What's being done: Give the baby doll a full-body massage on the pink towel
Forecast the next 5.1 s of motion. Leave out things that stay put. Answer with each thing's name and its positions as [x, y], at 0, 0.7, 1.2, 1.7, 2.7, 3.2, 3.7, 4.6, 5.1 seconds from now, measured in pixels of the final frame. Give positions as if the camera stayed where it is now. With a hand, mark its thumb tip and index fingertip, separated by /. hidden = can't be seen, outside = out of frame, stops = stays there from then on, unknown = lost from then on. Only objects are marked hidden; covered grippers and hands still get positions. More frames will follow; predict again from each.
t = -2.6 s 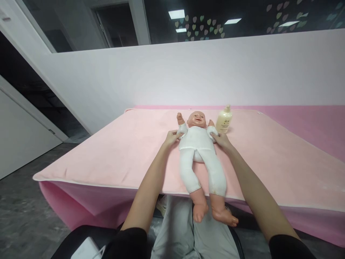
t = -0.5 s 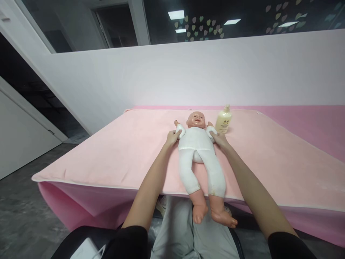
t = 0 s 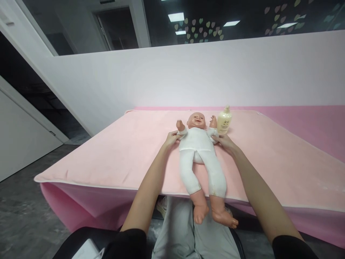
left hand: [184, 137]/[184, 134] [181, 136]/[182, 134] [182, 133]/[183, 133] [182, 138]/[183, 132] [179, 139]/[178, 136] [179, 132]/[179, 136] [179, 138]/[180, 136] [181, 135]/[182, 134] [177, 140]/[176, 137]
right hand: [211, 137]/[210, 136] [215, 139]/[211, 136] [211, 134]/[211, 135] [212, 138]/[211, 136] [216, 142]/[213, 138] [211, 135]/[211, 136] [215, 143]/[212, 140] [212, 140]/[211, 138] [217, 141]/[215, 138]

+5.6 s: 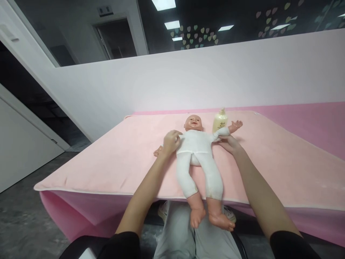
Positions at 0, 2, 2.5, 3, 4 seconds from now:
left hand: [178, 137]/[182, 135] [190, 148]/[187, 136] [187, 145]/[180, 136] unknown

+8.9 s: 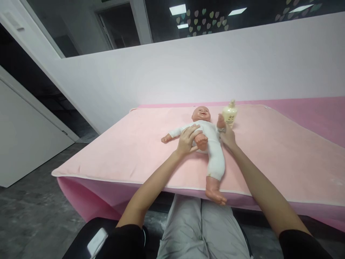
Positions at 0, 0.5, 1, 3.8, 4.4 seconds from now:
left hand: [202, 145]/[201, 132] [198, 144]/[196, 130] [202, 154]/[201, 144] [195, 150]/[195, 135] [200, 159]/[201, 141]

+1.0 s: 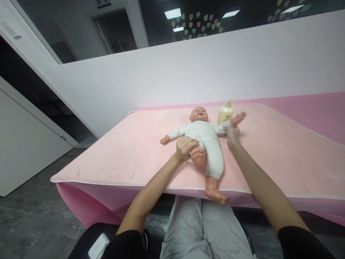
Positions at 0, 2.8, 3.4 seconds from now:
left hand: [200, 154]/[199, 145] [194, 151]/[193, 136] [199, 159]/[200, 142]

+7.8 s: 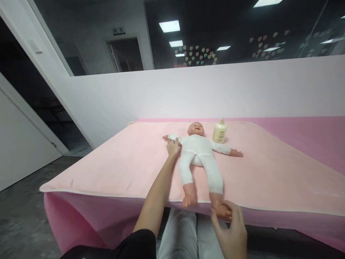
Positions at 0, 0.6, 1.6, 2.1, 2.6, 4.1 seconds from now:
left hand: [178, 139]/[177, 138] [184, 144]/[188, 136] [189, 145]/[191, 137] [183, 138]/[179, 131] [174, 139]/[165, 134] [165, 140]/[166, 139]
right hand: [216, 209]/[222, 203] [209, 146]/[210, 146] [201, 149]/[205, 150] [213, 174]/[220, 175] [224, 194]/[231, 195] [226, 193]/[233, 194]

